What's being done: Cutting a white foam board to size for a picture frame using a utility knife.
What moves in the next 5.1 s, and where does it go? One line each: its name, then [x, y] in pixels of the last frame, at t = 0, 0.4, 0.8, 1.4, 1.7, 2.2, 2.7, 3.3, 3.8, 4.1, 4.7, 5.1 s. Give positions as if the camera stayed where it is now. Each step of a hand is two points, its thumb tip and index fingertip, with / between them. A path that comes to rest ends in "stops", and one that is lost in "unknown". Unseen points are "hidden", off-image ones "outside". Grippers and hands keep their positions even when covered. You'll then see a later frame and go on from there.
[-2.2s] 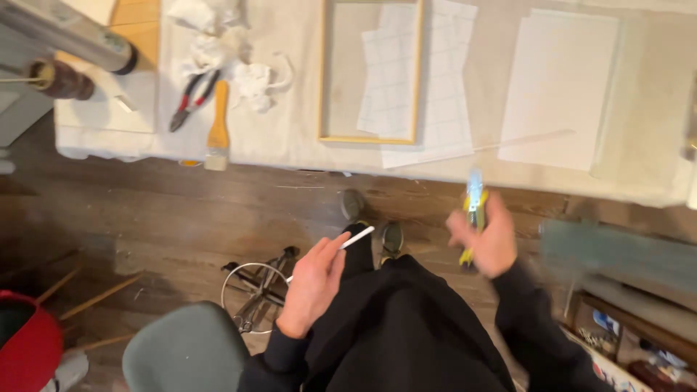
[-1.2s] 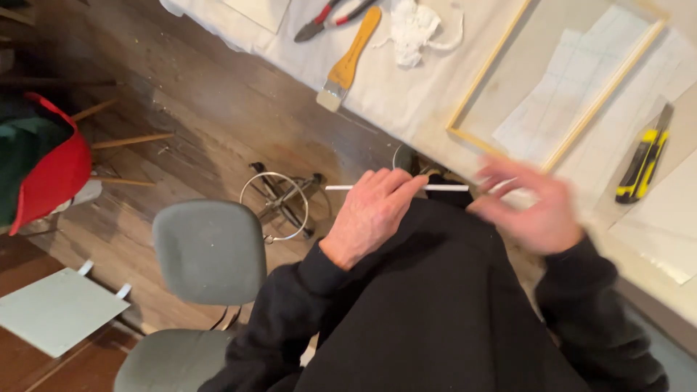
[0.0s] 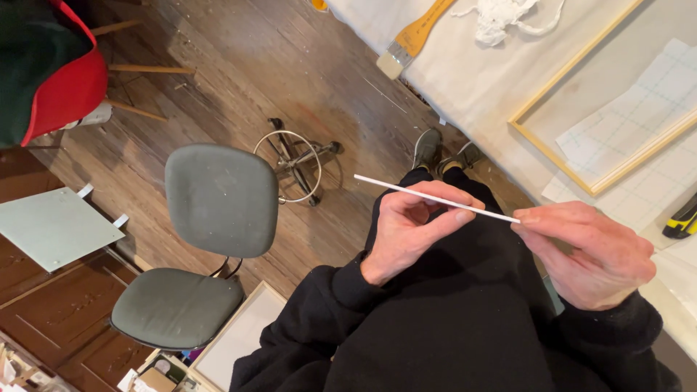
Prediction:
short white spacer strip: [438, 199] [439, 195] [471, 167] [538, 210] [607, 210] [595, 161] [592, 162] [598, 169] [590, 167] [589, 168] stops
left hand: [463, 216]/[468, 201] [466, 211]/[474, 194] [455, 177]/[470, 161] [515, 210]/[534, 200] [537, 196]/[569, 167] [516, 183]/[539, 162] [572, 180]/[592, 173] [599, 181]/[610, 180] [592, 181]/[600, 179] [591, 179]/[595, 179] [552, 148]/[566, 143] [553, 142]/[560, 140]
right hand: [515, 219]/[531, 211] [520, 215]/[535, 209] [525, 228]/[538, 193] [579, 251]/[587, 234] [643, 238]/[648, 229] [633, 203]/[638, 196] [628, 203]/[634, 194] [620, 211]/[636, 201] [612, 214]/[633, 206] [613, 214]/[632, 207] [614, 213]/[623, 210] [611, 212]/[619, 211]

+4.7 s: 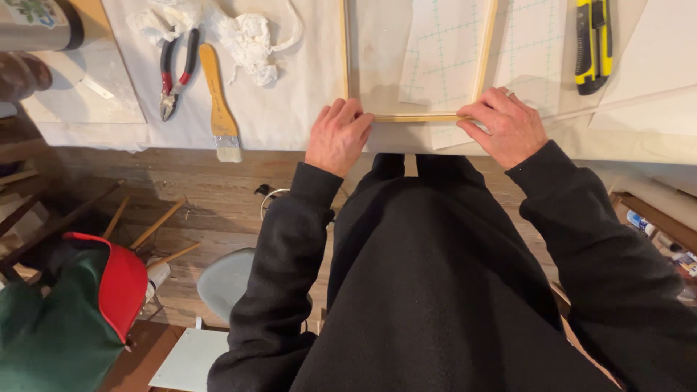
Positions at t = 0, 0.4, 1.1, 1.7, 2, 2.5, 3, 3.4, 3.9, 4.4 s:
yellow and black utility knife: [592, 41] [592, 41] [592, 41] [612, 18] [645, 23] outside outside outside outside outside
long white spacer strip: [588, 111] [588, 111] [588, 111] [588, 111] [588, 111] [583, 118] [562, 119] [541, 125] [293, 80] [337, 50]
left hand: [366, 130]/[368, 122] [364, 125]/[365, 120] [368, 112]/[360, 89] [364, 117]/[351, 90] [381, 135]/[376, 111] [499, 148]/[496, 139] [605, 128]/[619, 113] [557, 149]/[563, 141] [315, 127]/[311, 126] [497, 21]/[487, 8]
right hand: [461, 125]/[464, 116] [459, 125]/[464, 118] [472, 113]/[480, 90] [583, 52]/[646, 5] [619, 52]/[659, 27] outside outside outside outside outside

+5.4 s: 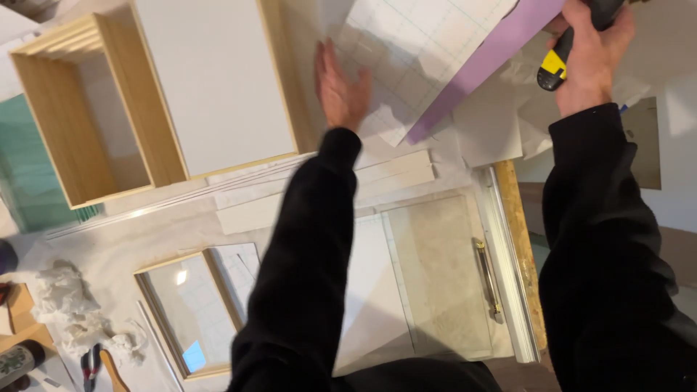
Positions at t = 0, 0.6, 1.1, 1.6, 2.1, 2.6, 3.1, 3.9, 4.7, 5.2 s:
yellow and black utility knife: [575, 41] hidden hidden hidden outside outside [411, 343] [434, 337] [433, 353] [394, 313]
white grid-backed board: [419, 54] [359, 136] [321, 331] [288, 301] stops
white foam board with purple artwork on one side: [485, 63] [541, 105] [487, 226] [433, 346] outside outside [334, 330] [332, 325] [328, 313] [323, 316]
left hand: [365, 68]/[327, 37] [281, 147]/[282, 135] [275, 345]/[273, 334] [292, 383]/[311, 369] outside outside/[271, 363] [279, 348]/[266, 329] [364, 349]/[343, 313] [398, 346]/[380, 285] [394, 343]/[378, 282]
right hand: [572, 6]/[592, 0] [633, 77]/[648, 73] unknown

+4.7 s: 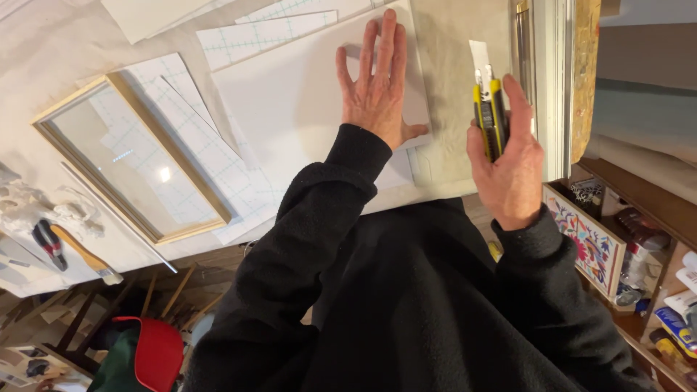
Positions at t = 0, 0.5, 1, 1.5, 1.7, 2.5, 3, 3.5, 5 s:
yellow and black utility knife: [489, 109] [426, 57] [415, 54] [415, 51] [414, 55] [413, 59] [414, 61] [415, 70] [422, 134]
left hand: [424, 132]/[397, 32] [419, 131]/[393, 29] [411, 123]/[394, 30] [408, 117]/[395, 29] [416, 126]/[397, 31] [413, 130]/[394, 32] [416, 129]/[394, 31] [416, 135]/[395, 32] [420, 136]/[393, 40]
right hand: [475, 128]/[511, 80] [431, 97]/[440, 43] [424, 95]/[425, 37] [424, 96]/[423, 41] [425, 99]/[422, 45] [424, 100]/[422, 48] [425, 102]/[423, 52] [427, 112]/[425, 61] [432, 168]/[431, 125]

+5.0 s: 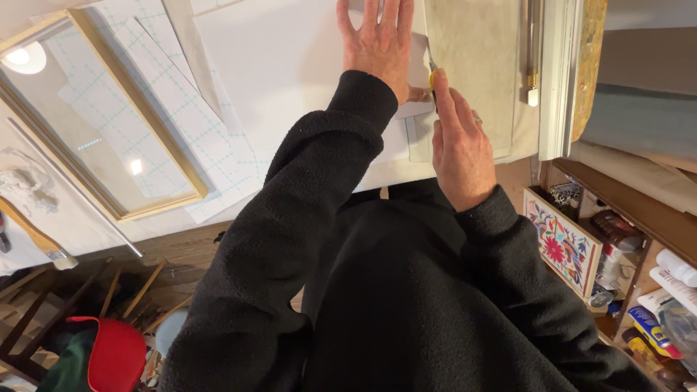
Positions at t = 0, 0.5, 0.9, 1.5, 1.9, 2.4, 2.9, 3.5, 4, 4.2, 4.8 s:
yellow and black utility knife: [433, 85] [438, 110] [440, 125] [445, 152] [463, 111] outside [427, 2] [434, 60] [449, 140] [460, 153] [466, 58]
left hand: [426, 99]/outside [423, 97]/outside [421, 94]/outside [425, 95]/outside [426, 97]/outside [417, 100]/outside [415, 95]/outside [417, 85]/outside [426, 96]/outside stops
right hand: [440, 126]/[445, 71] [442, 146]/[447, 99] [444, 161]/[447, 117] [449, 189]/[450, 147] [461, 145]/[478, 91] [435, 43]/outside [435, 46]/outside [444, 103]/[449, 46] [453, 177]/[456, 132] [461, 184]/[470, 138] [443, 79]/[472, 48]

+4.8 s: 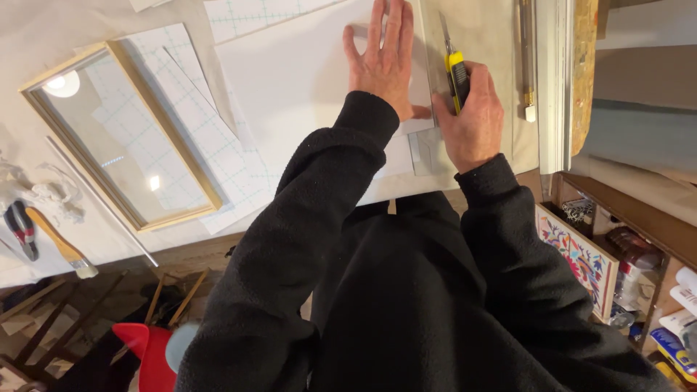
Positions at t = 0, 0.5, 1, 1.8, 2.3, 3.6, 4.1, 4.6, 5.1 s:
yellow and black utility knife: [457, 78] [475, 68] [472, 67] [568, 223] [466, 230] hidden [383, 247] [304, 52] [299, 58]
thin foam board offcut: [428, 63] [438, 56] [438, 56] [480, 122] [334, 264] [282, 253] hidden hidden hidden
left hand: [425, 112]/[401, 7] [426, 116]/[403, 9] [425, 90]/[406, 21] [468, 193]/[474, 188] [356, 299]/[353, 296] [292, 232]/[276, 230] [328, 260]/[333, 245] [352, 182]/[352, 161] [357, 158]/[353, 152]
right hand: [437, 98]/[462, 70] [455, 85]/[481, 63] [448, 96]/[479, 63] [530, 226]/[564, 219] [440, 238]/[458, 226] unknown

